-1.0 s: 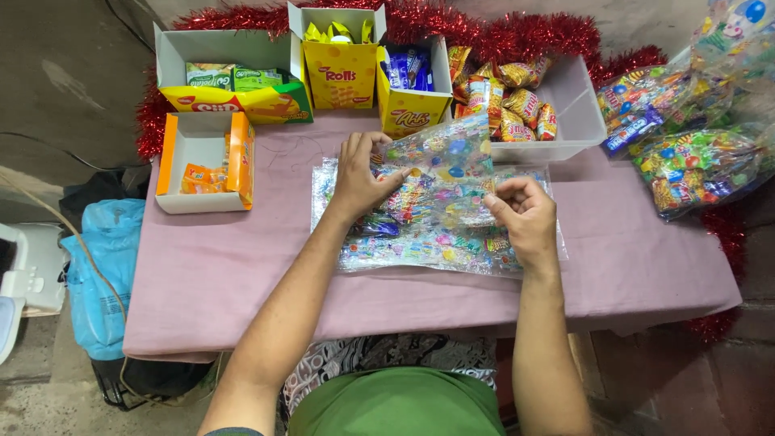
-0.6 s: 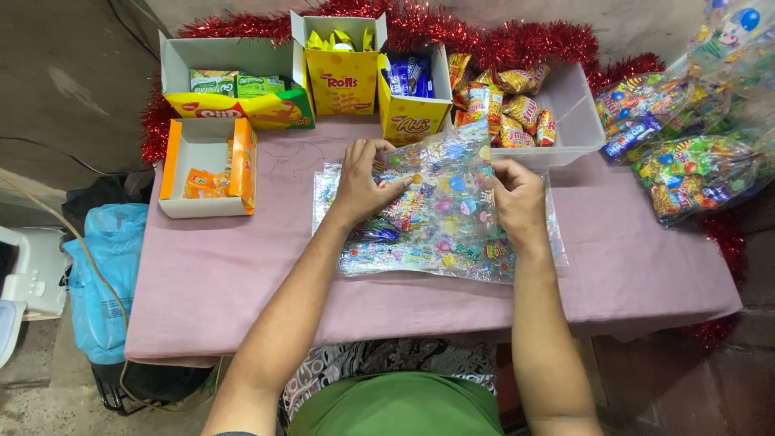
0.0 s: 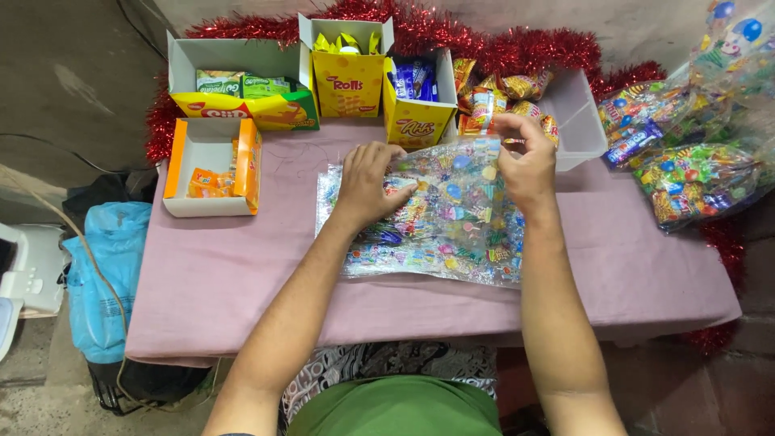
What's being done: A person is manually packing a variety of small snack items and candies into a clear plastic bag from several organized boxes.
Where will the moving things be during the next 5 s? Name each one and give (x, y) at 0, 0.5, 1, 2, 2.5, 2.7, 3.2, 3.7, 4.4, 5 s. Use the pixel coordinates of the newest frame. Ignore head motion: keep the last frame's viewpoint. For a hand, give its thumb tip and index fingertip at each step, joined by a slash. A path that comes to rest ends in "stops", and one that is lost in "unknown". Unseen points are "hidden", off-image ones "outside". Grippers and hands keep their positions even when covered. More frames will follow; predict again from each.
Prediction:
left hand: (414, 190)/(403, 157) (402, 159)/(399, 161) stops
right hand: (492, 140)/(492, 124) (498, 156)/(480, 133) (499, 147)/(504, 161) (503, 139)/(503, 167) (502, 140)/(501, 162) (504, 143)/(501, 161) (494, 144)/(499, 157) (505, 143)/(499, 134) (522, 133)/(515, 126) (537, 120)/(541, 112)

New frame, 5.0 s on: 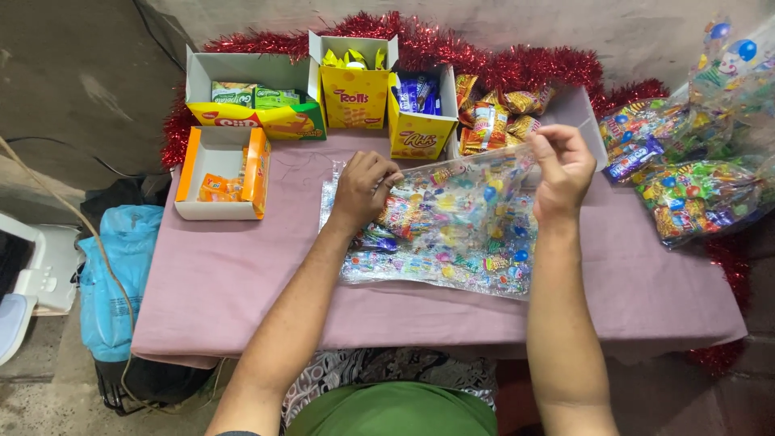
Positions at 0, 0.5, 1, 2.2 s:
clear balloon-print plastic bag with snacks: (448, 206) (456, 211) (457, 207) (399, 118)
left hand: (401, 174)/(398, 175) (404, 176)/(400, 175) (402, 173)/(397, 173) (329, 123)/(342, 128)
right hand: (533, 134)/(537, 126) (545, 144)/(549, 138) (537, 148)/(550, 145) (412, 179)/(427, 146)

